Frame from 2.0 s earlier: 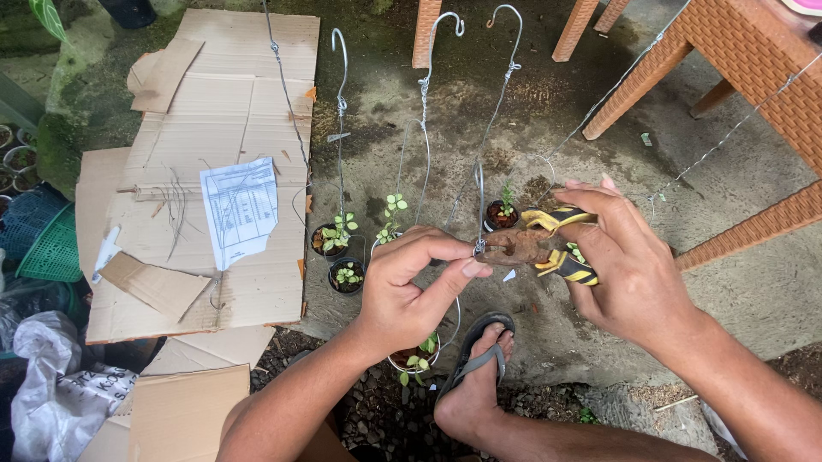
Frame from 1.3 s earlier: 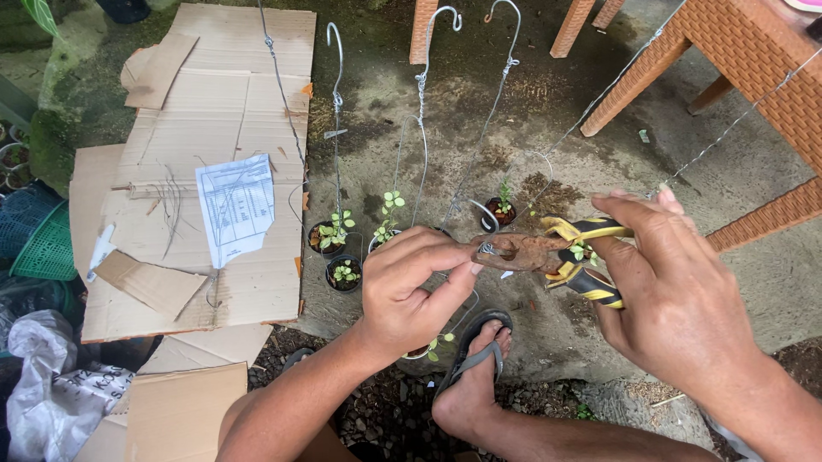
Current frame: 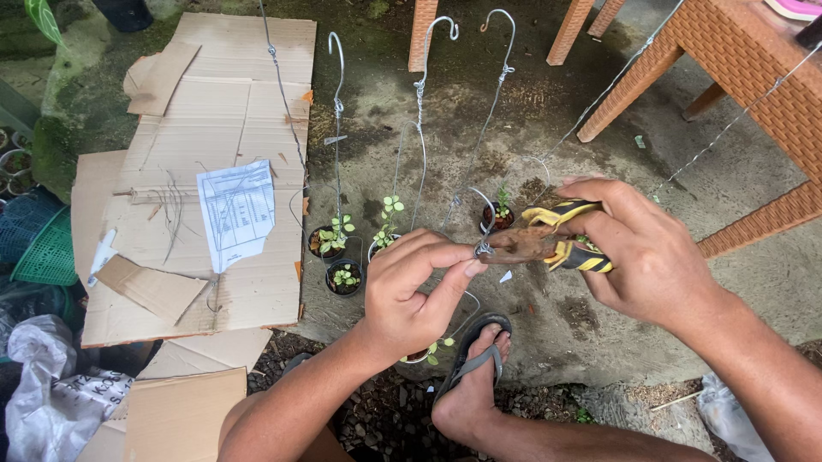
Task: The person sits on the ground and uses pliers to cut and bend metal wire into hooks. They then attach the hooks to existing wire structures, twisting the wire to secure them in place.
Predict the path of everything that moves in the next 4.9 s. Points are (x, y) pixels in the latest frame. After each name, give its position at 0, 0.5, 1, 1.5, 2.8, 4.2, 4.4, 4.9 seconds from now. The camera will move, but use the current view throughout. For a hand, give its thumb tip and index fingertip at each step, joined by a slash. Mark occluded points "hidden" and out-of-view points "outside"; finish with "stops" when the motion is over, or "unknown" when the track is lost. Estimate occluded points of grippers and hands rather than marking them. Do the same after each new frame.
rusty pliers with yellow-black handles: (545, 241) (535, 237) (528, 237) (534, 248) (535, 230) (498, 240) (500, 243) (525, 234)
twisted wire hanger with hook: (484, 245) (480, 255) (477, 251) (479, 234) (481, 194) (481, 284) (483, 281) (487, 246)
left hand: (477, 264)/(470, 258) (472, 271)/(473, 272) (471, 268)/(469, 265) (474, 263)/(475, 255) (465, 253)/(464, 235) (455, 308)/(465, 305) (449, 305)/(462, 303) (465, 281)/(470, 272)
right hand: (586, 252)/(572, 227) (567, 233)/(556, 217) (549, 233)/(551, 223) (572, 252)/(590, 251) (582, 289)/(602, 260) (501, 246)/(506, 212) (506, 243)/(512, 217) (549, 220)/(563, 217)

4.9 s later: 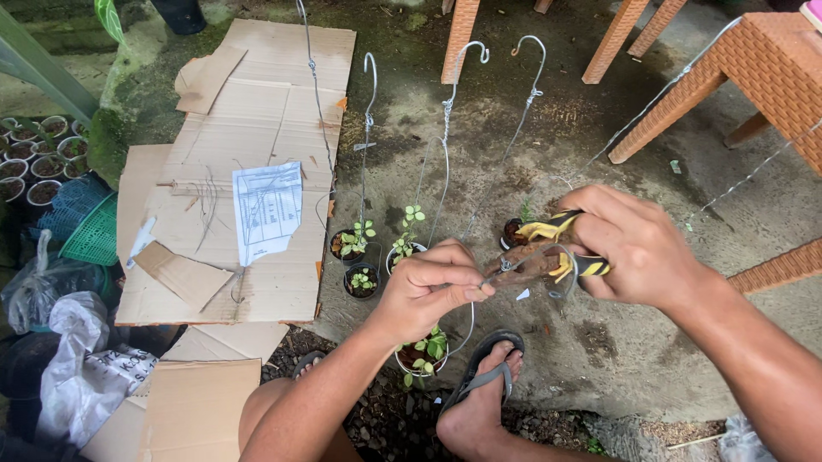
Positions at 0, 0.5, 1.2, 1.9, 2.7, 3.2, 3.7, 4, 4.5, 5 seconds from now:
rusty pliers with yellow-black handles: (546, 255) (550, 244) (551, 261) (536, 279) (560, 273) (558, 280) (561, 273) stops
twisted wire hanger with hook: (506, 264) (497, 224) (502, 260) (500, 278) (519, 268) (511, 253) (510, 247) (511, 244) (511, 250) (506, 245)
white pot with leafy seedling: (420, 350) (419, 361) (430, 362) (412, 382) (419, 379) (439, 348) (422, 374) (423, 373) (442, 359) (422, 374)
left hand: (482, 297)/(487, 289) (477, 263)/(478, 253) (478, 300)/(487, 297) (476, 318)/(486, 318) (484, 313)/(490, 303) (485, 298)/(488, 285) stops
right hand: (572, 243)/(587, 241) (608, 281)/(620, 265) (586, 278)/(561, 254) (556, 284)/(552, 270) (590, 284)/(580, 264) (597, 302)/(609, 288) (605, 304)/(608, 279) (596, 291)/(615, 283) (610, 300)/(603, 269) (601, 310)/(592, 276)

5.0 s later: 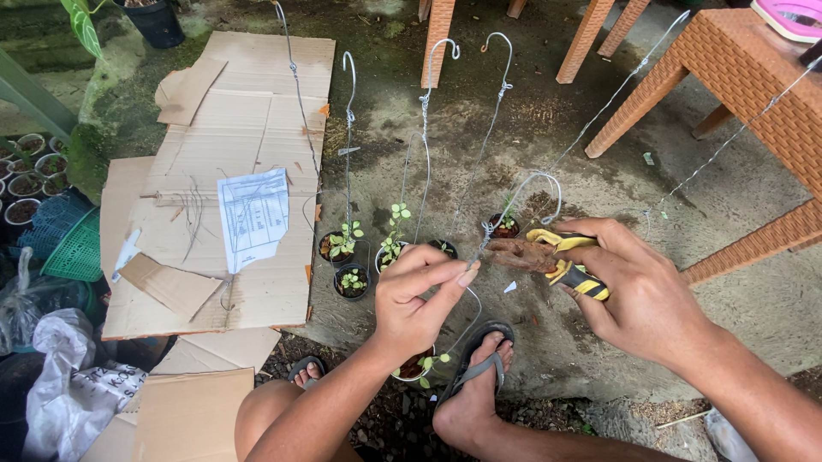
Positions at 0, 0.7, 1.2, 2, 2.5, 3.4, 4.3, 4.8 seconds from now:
rusty pliers with yellow-black handles: (545, 257) (547, 257) (545, 267) (558, 265) (556, 270) (557, 265) (558, 242) (553, 231)
twisted wire hanger with hook: (488, 231) (496, 239) (496, 249) (495, 256) (499, 260) (493, 251) (499, 229) (491, 219)
white pot with leafy seedling: (412, 359) (413, 353) hidden hidden (443, 344) (437, 347) (425, 342) (425, 337)
left hand: (467, 278)/(471, 265) (479, 265)/(491, 258) (482, 271)/(485, 265) (486, 277)/(484, 264) (489, 279)/(486, 266) (486, 275)/(484, 261) (457, 263)/(473, 244) (458, 272)/(471, 262)
right hand: (581, 289)/(571, 257) (576, 289)/(565, 260) (582, 291)/(579, 271) (595, 299)/(579, 264) (584, 312)/(574, 280) (582, 305)/(573, 276) (603, 267)/(600, 251) (599, 254)/(589, 241)

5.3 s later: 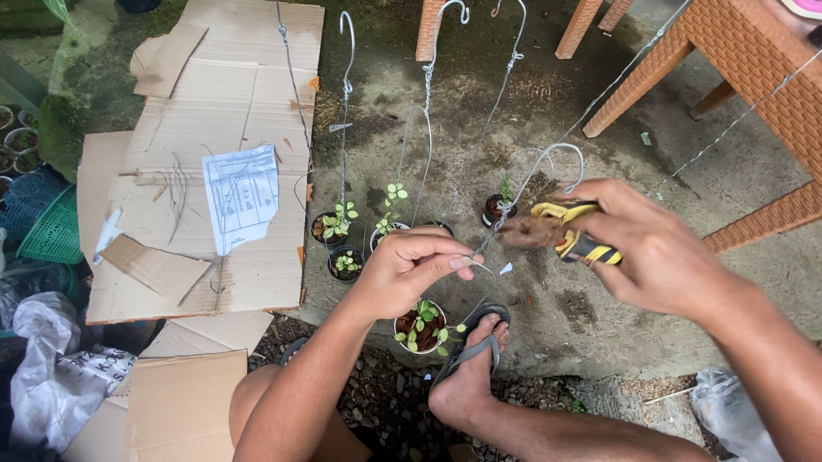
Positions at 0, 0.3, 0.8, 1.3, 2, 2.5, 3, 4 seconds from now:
rusty pliers with yellow-black handles: (555, 231) (533, 247) (526, 249) (530, 252) (533, 240) (535, 243) (539, 237) (555, 173)
twisted wire hanger with hook: (501, 213) (502, 214) (506, 211) (506, 212) (514, 213) (520, 217) (522, 229) (494, 219)
left hand: (462, 261)/(475, 257) (460, 263)/(473, 261) (464, 267)/(474, 269) (468, 274)/(475, 275) (468, 266)/(477, 267) (469, 272)/(482, 267) (470, 263)/(481, 257) (461, 259)/(471, 251)
right hand: (589, 241)/(565, 224) (566, 256)/(552, 237) (557, 255)/(546, 239) (561, 256)/(554, 241) (555, 247)/(549, 230) (566, 246)/(562, 236) (574, 249)/(556, 228) (486, 241)/(495, 231)

